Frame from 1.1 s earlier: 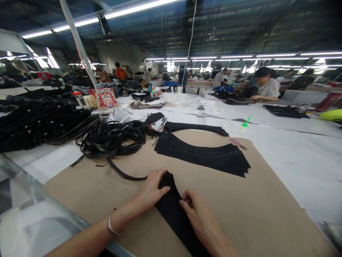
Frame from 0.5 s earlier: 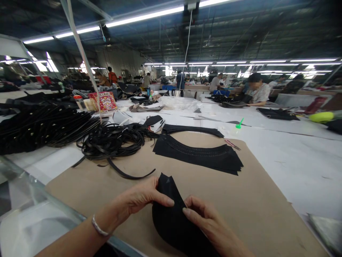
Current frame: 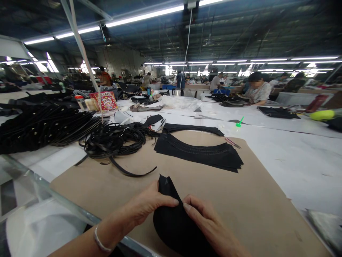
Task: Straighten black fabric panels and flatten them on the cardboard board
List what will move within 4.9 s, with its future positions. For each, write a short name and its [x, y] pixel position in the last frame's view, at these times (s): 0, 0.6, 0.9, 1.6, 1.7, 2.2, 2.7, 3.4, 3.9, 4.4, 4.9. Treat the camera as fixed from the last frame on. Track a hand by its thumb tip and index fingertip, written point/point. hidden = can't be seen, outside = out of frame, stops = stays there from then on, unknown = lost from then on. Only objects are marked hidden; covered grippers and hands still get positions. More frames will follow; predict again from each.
curved black fabric panel with folded edge: [179, 228] [176, 231] [176, 232] [180, 236] [180, 237] [181, 237] [183, 239] [180, 240] [180, 234] [182, 182] [193, 155]
left hand: [178, 205]/[179, 184] [177, 204]/[180, 199] [180, 204]/[181, 198] [179, 206]/[184, 211] [179, 207]/[184, 213] [180, 205]/[181, 208] [178, 209]/[178, 211] [182, 211]/[180, 206] [183, 204]/[178, 195] [172, 157]/[171, 155] [167, 142]/[167, 133]
right hand: [183, 201]/[184, 215] [186, 202]/[181, 207] [188, 203]/[182, 210] [189, 207]/[183, 215] [188, 206]/[183, 216] [190, 205]/[186, 213] [187, 207]/[187, 216] [187, 209]/[183, 218] [184, 201]/[190, 216] unknown

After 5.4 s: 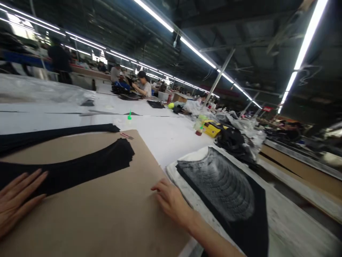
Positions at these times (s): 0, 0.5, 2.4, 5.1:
right hand: [159, 193]/[152, 191] [250, 239]/[240, 226] unknown

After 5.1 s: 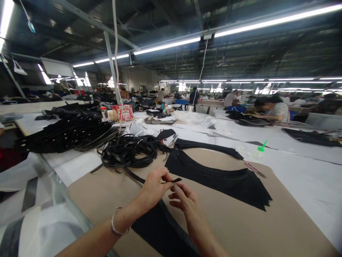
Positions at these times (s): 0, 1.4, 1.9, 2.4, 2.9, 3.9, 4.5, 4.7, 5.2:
thin black strip: [140, 179] [225, 213] outside outside outside stops
left hand: [170, 182]/[169, 185] [224, 207]/[229, 209] outside outside [195, 245]/[199, 254] [196, 244]/[200, 252] [196, 244]/[200, 252] [196, 244]/[199, 251] [198, 243]/[198, 251]
right hand: [174, 185]/[172, 185] [232, 209]/[228, 206] outside outside outside outside outside outside outside

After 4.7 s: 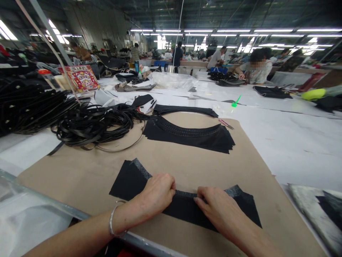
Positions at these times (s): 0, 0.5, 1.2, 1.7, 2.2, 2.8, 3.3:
left hand: [171, 190]/[174, 194] [173, 189]/[173, 194] [184, 209]/[194, 208] [182, 211]/[201, 203] [186, 215]/[203, 204] [188, 211]/[204, 204] [187, 210]/[204, 204]
right hand: [200, 196]/[202, 207] [200, 198]/[202, 202] [202, 199]/[211, 202] [228, 199]/[232, 204] [225, 198]/[231, 200] [242, 196]/[245, 199] [239, 195]/[244, 197]

